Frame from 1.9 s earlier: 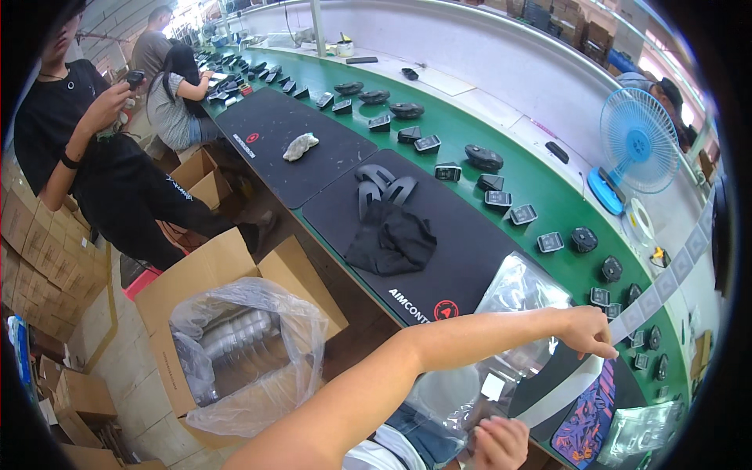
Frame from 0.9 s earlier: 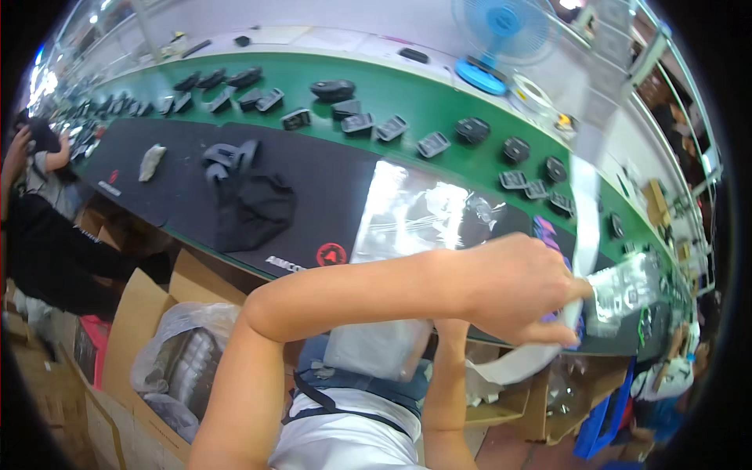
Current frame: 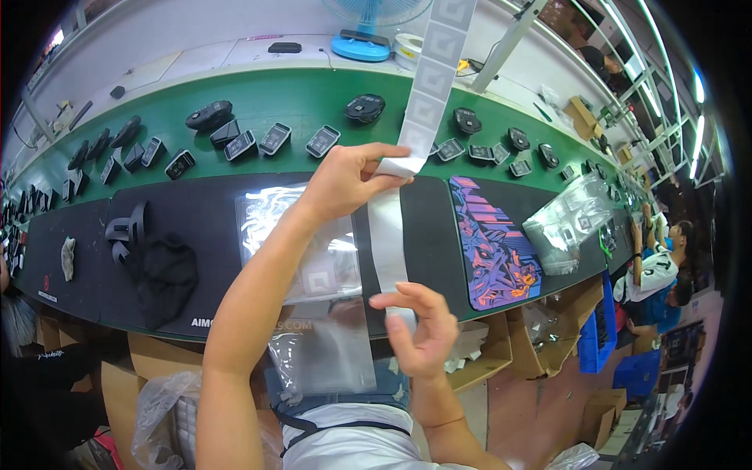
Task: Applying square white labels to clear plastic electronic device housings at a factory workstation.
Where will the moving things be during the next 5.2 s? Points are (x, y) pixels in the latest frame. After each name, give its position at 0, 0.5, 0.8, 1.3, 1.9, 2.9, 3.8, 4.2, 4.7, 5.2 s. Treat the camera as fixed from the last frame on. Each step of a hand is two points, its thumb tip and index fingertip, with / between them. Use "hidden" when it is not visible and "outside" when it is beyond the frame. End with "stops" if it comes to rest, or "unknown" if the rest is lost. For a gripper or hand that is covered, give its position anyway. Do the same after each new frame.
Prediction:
long strip of square labels: (402, 167) (421, 182) (411, 182) (420, 189) (411, 185) (404, 187) (425, 178) (428, 185) (425, 187) (422, 187)
square white label: hidden hidden hidden hidden hidden (425, 194) (355, 313) (330, 353) stops
left hand: (399, 181)/(409, 151) (416, 203)/(425, 182) (414, 207)/(425, 177) (418, 198)/(432, 185) (409, 208)/(423, 187) (408, 202)/(398, 204) (420, 171)/(431, 179) (436, 177)/(434, 180) stops
right hand: (388, 312)/(402, 278) (430, 197)/(438, 178) (425, 202)/(429, 185) (412, 223)/(438, 190) (420, 203)/(440, 175) (432, 204)/(447, 199) (413, 354)/(427, 353) (345, 350)/(353, 346) (347, 345)/(355, 343) (345, 343)/(353, 341)

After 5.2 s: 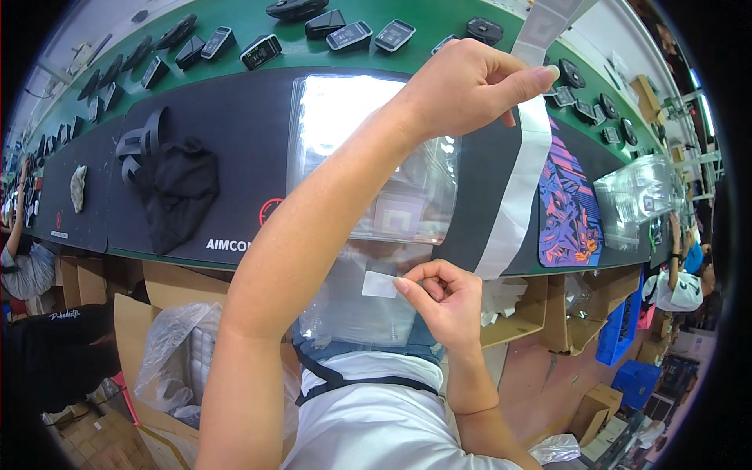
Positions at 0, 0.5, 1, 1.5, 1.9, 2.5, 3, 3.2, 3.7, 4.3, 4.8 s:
long strip of square labels: (531, 100) (534, 102) (526, 81) (514, 58) (513, 65) (464, 50) (488, 51) (537, 54) (626, 236) (514, 64) (519, 90)
stack of labeled clear plastic bags: (376, 161) (376, 161) (376, 161) (376, 161) (376, 161) (376, 161) (368, 156) (348, 162) (330, 128) (385, 156) (385, 156)
clear plastic bag: (364, 296) (364, 296) (370, 305) (364, 317) (368, 319) (360, 294) (380, 300) (370, 251) hidden hidden hidden
square white label: (380, 284) (380, 280) (398, 260) (399, 261) (402, 266) (354, 260) (358, 253) (358, 199) hidden hidden hidden
left hand: (555, 87)/(536, 96) (553, 91)/(534, 100) (535, 80)/(520, 90) (526, 72)/(515, 85) (517, 74)/(513, 77) (459, 34)/(470, 45) (486, 32)/(494, 46) (535, 53)/(530, 61) (578, 338)/(621, 243) (508, 101)/(527, 53) (514, 117)/(525, 76)
right hand: (397, 282)/(406, 279) (400, 274)/(412, 274) (381, 318)/(407, 251) (407, 334)/(394, 296) (414, 302)/(416, 277) (372, 253)/(383, 191) (368, 256)/(433, 155) (376, 233)/(404, 185) (408, 226)/(416, 205) (454, 254)/(488, 207) (542, 181)/(560, 154)

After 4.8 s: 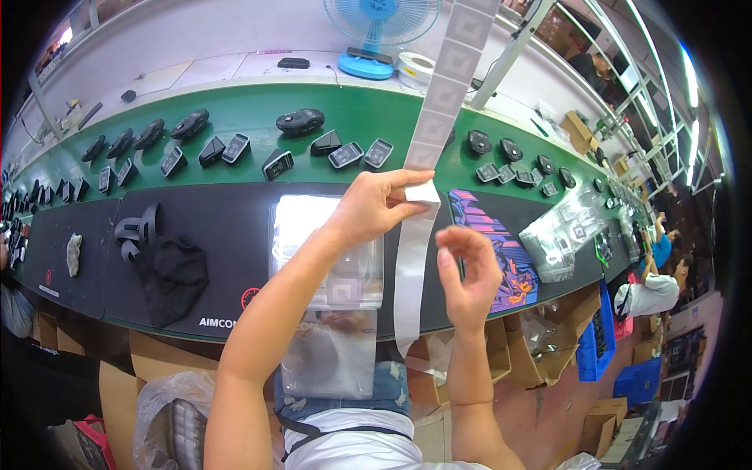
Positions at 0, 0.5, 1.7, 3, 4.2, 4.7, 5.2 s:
long strip of square labels: (421, 186) (429, 203) (427, 198) (432, 207) (400, 187) (398, 184) (404, 182)
square white label: hidden (440, 207) (347, 348) (347, 336) (325, 330) (335, 331) (329, 328)
left hand: (418, 208)/(426, 173) (428, 211)/(422, 216) (440, 189)/(429, 191) (446, 198)/(437, 186) (392, 181)/(403, 176) (391, 177)/(401, 173) (397, 168)/(410, 170)
right hand: (440, 252)/(451, 229) (448, 214)/(455, 210) (356, 354)/(365, 351) (357, 337)/(366, 337) (353, 399)/(333, 363) (334, 340)/(352, 288) (336, 325)/(372, 256)

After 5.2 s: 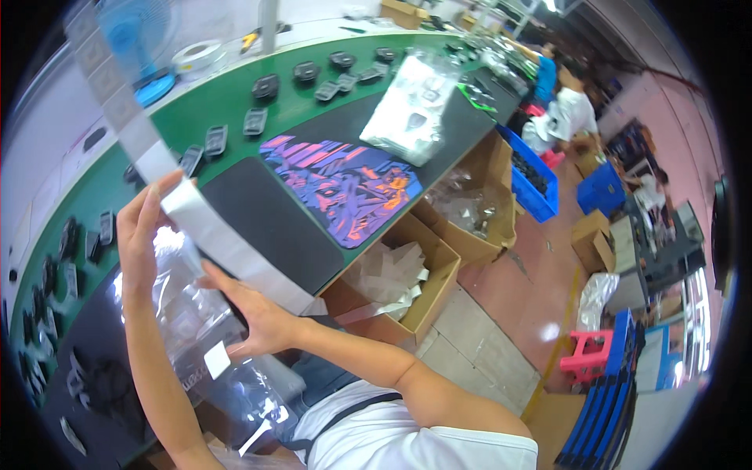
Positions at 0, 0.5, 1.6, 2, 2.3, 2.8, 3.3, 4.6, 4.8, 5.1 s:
long strip of square labels: (174, 190) (215, 190) (206, 177) (214, 189) (206, 180) (211, 181) (214, 181) (209, 171) (202, 169) (194, 165)
square white label: hidden hidden hidden (220, 192) (253, 247) (245, 357) (246, 353) (236, 348) (233, 347) (228, 339)
left hand: (152, 189)/(178, 174) (275, 328)/(272, 265) (207, 182)/(211, 168) (225, 201)/(221, 207) (186, 172)/(219, 172) (194, 167)/(223, 189) (195, 166)/(225, 173) (194, 158)/(216, 160) (188, 157)/(211, 158) (180, 153)/(212, 152)
right hand: (226, 350)/(200, 273) (219, 310)/(218, 295) (233, 198)/(229, 172) (226, 185)/(238, 179) (256, 249)/(269, 242) (249, 348)/(255, 341) (247, 342)/(254, 337) (294, 379)/(260, 370) (244, 352)/(211, 284) (230, 340)/(200, 255)

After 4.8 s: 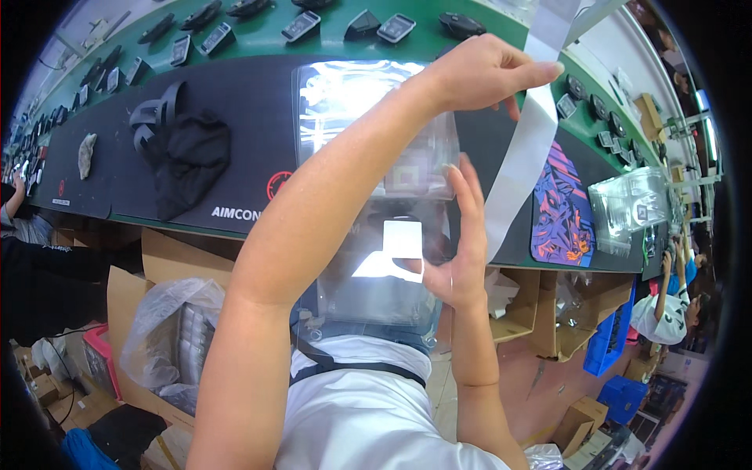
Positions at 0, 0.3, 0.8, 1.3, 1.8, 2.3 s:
long strip of square labels: (539, 92) (554, 88) (639, 147) (537, 87) (539, 126) (540, 135)
stack of labeled clear plastic bags: (376, 132) (379, 133) (390, 109) (378, 147) stops
left hand: (558, 79)/(539, 90) (577, 78)/(559, 94) (641, 254)/(604, 194) (525, 119)/(543, 76) (532, 143)/(521, 136) (533, 156)/(505, 140)
right hand: (399, 249)/(454, 173) (403, 229)/(460, 139) (423, 189)/(429, 169) (429, 237)/(468, 191) (563, 155)/(577, 155) (563, 148)/(570, 156)

